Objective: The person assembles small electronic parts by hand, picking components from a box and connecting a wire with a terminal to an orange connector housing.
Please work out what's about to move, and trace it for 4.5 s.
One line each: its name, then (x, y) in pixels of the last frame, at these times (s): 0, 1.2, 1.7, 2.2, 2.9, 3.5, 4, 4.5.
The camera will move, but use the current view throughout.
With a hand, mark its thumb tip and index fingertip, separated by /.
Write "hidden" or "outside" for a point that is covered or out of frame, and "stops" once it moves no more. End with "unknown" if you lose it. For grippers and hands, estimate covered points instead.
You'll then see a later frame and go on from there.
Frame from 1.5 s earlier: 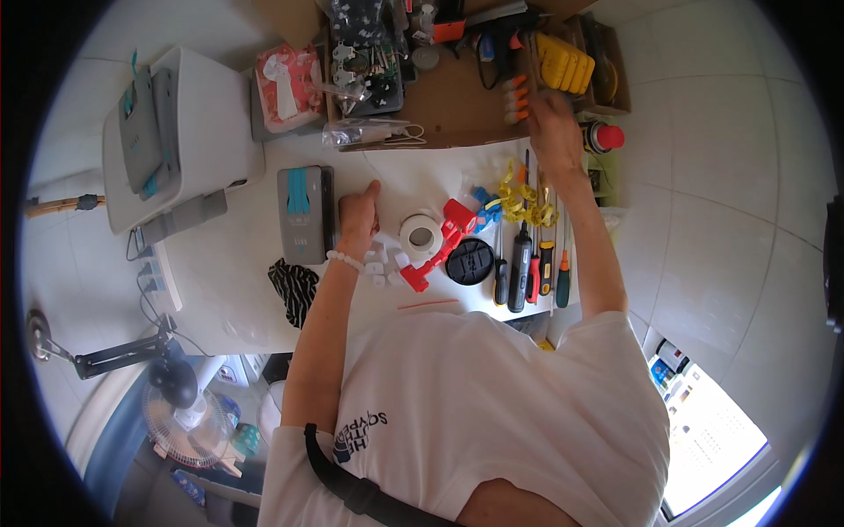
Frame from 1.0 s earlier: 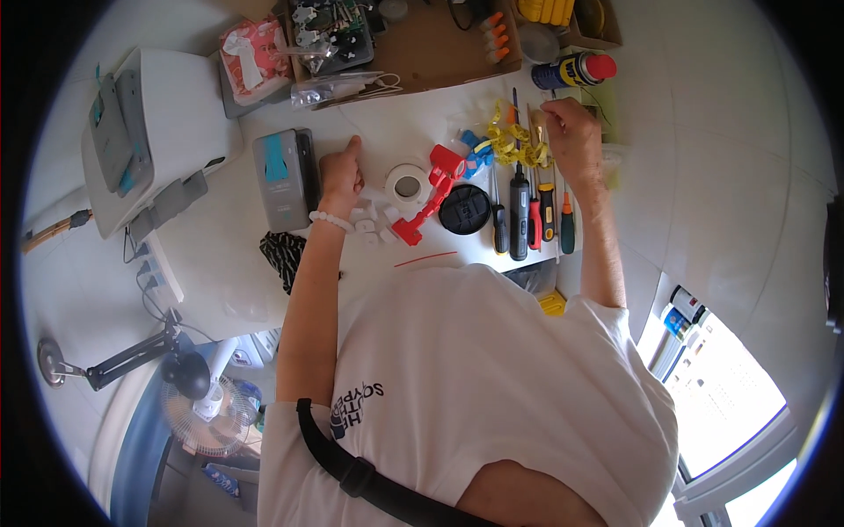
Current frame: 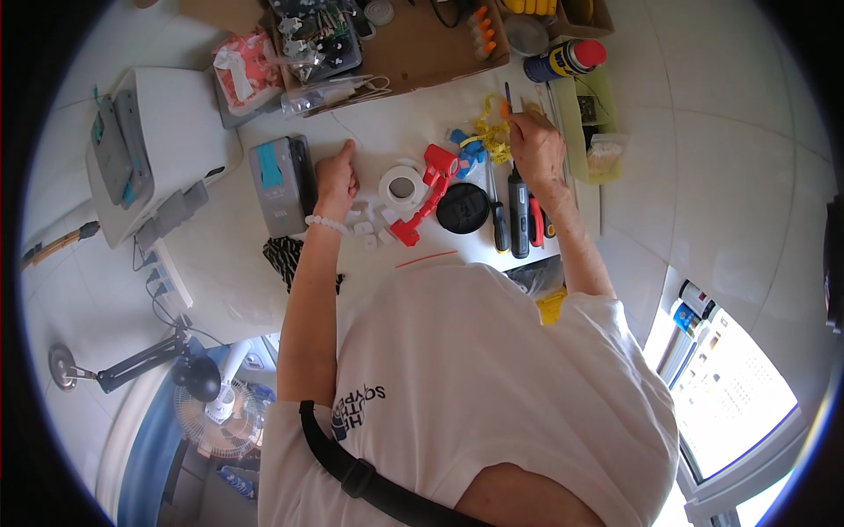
small orange plastic cap: (504, 109) (514, 95) (499, 100) (434, 118) (367, 143) (363, 135) stops
thin white wire with terminal: hidden hidden hidden hidden hidden hidden (335, 196) (330, 257)
left hand: (351, 141)/(345, 167) (353, 142)/(349, 168) (353, 143)/(348, 169) (353, 143)/(350, 169) (353, 144)/(350, 165) (346, 137)/(350, 165) (300, 182)/(346, 173) (312, 254)/(336, 230)
right hand: (513, 127)/(512, 119) (533, 96)/(520, 86) (518, 100)/(502, 87) (445, 121)/(441, 113) (376, 134)/(374, 132) (465, 156)/(463, 147) (485, 211)/(478, 202) (453, 231)/(446, 222)

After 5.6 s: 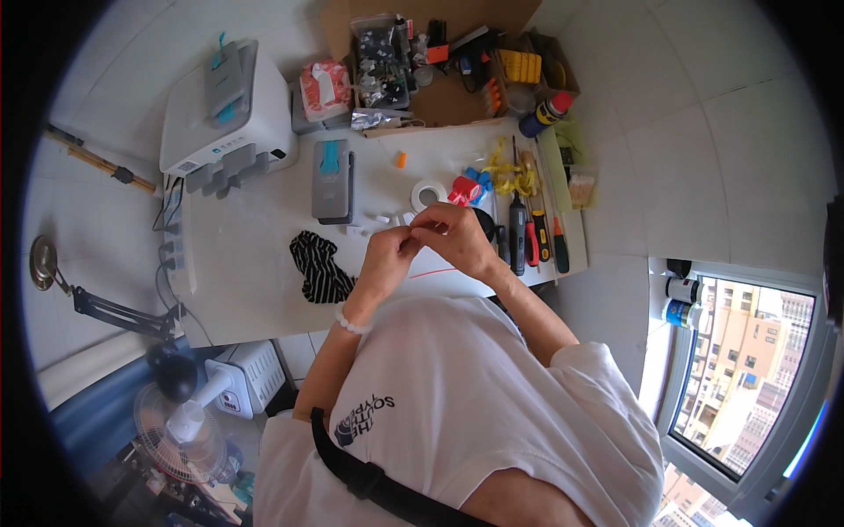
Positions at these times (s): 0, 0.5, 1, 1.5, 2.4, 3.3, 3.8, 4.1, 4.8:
thin white wire with terminal: (410, 229) (475, 147) (499, 115) hidden hidden hidden hidden hidden hidden
left hand: (418, 238)/(416, 243) (397, 208)/(396, 208) (396, 206)/(389, 206) (395, 201)/(387, 205) (393, 203)/(386, 206) stops
right hand: (419, 230)/(418, 224) (487, 142)/(488, 137) (508, 112)/(511, 107) (504, 118)/(506, 115) (516, 137)/(516, 133) (485, 105)/(479, 100) (463, 116)/(460, 115) stops

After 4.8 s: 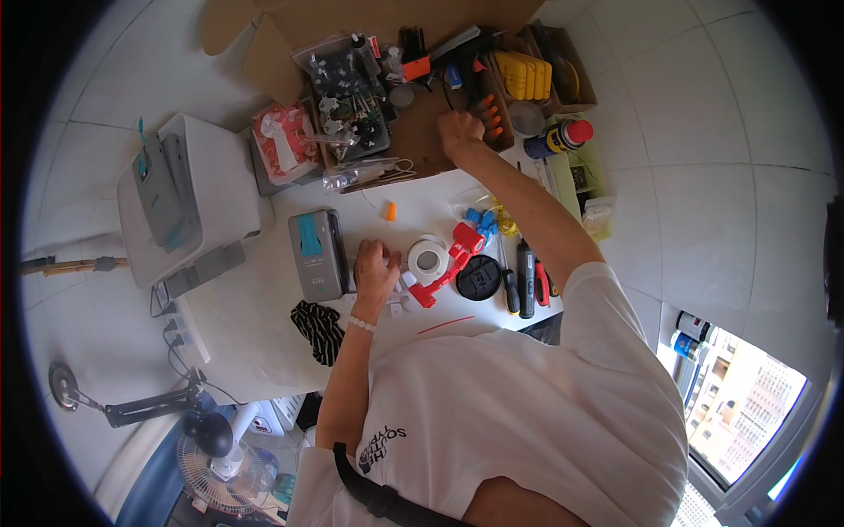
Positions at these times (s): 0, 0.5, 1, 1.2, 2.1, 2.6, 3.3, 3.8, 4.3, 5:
thin white wire with terminal: hidden hidden (520, 136) hidden hidden hidden (533, 166) hidden hidden hidden
left hand: (396, 254)/(387, 254) (397, 254)/(387, 255) (397, 255)/(386, 257) (397, 255)/(386, 257) (396, 256)/(385, 256) (396, 255)/(386, 257) (396, 253)/(385, 255) (397, 255)/(385, 257) (398, 254)/(387, 256) (391, 233)/(379, 231)
right hand: (452, 133)/(449, 131) (462, 140)/(462, 136) (530, 133)/(532, 127) (522, 135)/(526, 133) (513, 140)/(514, 137) (509, 138)/(509, 135) (532, 169)/(531, 161) (504, 133)/(509, 128) stops

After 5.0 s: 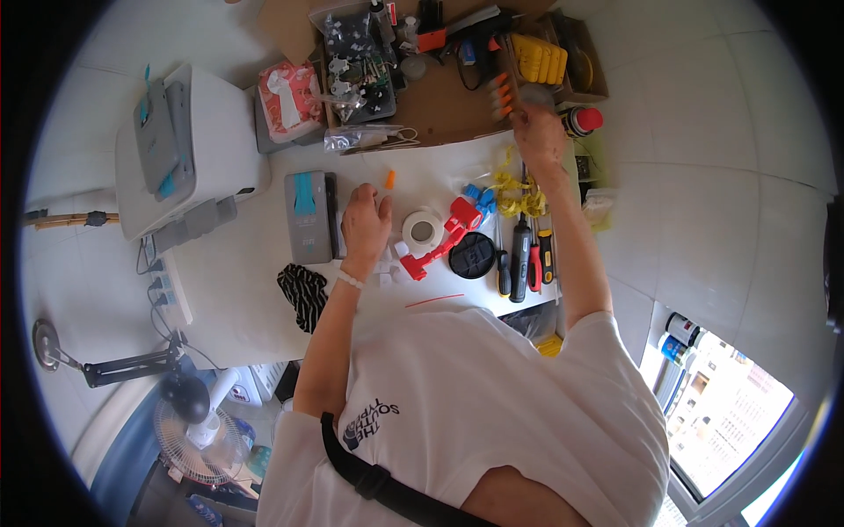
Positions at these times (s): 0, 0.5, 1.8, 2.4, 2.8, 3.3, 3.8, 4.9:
small orange plastic cap: (390, 179) (391, 177) (382, 205) stops
left hand: (387, 202)/(375, 199) (389, 187)/(381, 181) (384, 212)/(381, 217) (387, 212)/(382, 216) (387, 211)/(382, 217) (385, 213)/(382, 218) (388, 212)/(383, 216) (386, 219)/(385, 208)
right hand: (515, 115)/(519, 112) (507, 112)/(513, 111) (509, 123)/(502, 123) (509, 126)/(509, 128) (506, 119)/(507, 123) (515, 116)/(509, 117) (502, 120)/(496, 118) (476, 185)/(468, 186)

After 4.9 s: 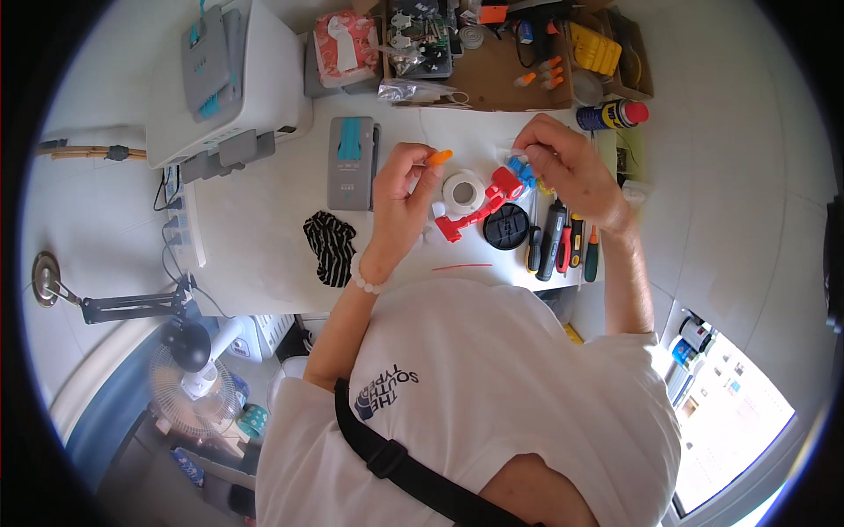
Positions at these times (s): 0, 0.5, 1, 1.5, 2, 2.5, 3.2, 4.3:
small orange plastic cap: (439, 157) (490, 225) (521, 288) (496, 302) (506, 284) (523, 262) (537, 200) hidden
thin white wire with terminal: (506, 150) (533, 240) (555, 295) (543, 290) (536, 314) (548, 256) (565, 201) hidden
left hand: (438, 169)/(438, 159) (488, 236)/(488, 218) (512, 297)/(509, 288) (506, 306)/(502, 302) (514, 287)/(513, 280) (529, 277)/(531, 255) (538, 215)/(549, 195) (424, 181)/(417, 175)
right hand: (535, 148)/(526, 148) (556, 243)/(554, 239) (579, 294)/(574, 299) (564, 292)/(562, 292) (560, 309)/(558, 311) (577, 280)/(564, 272) (565, 219)/(562, 183) (564, 89)/(557, 81)

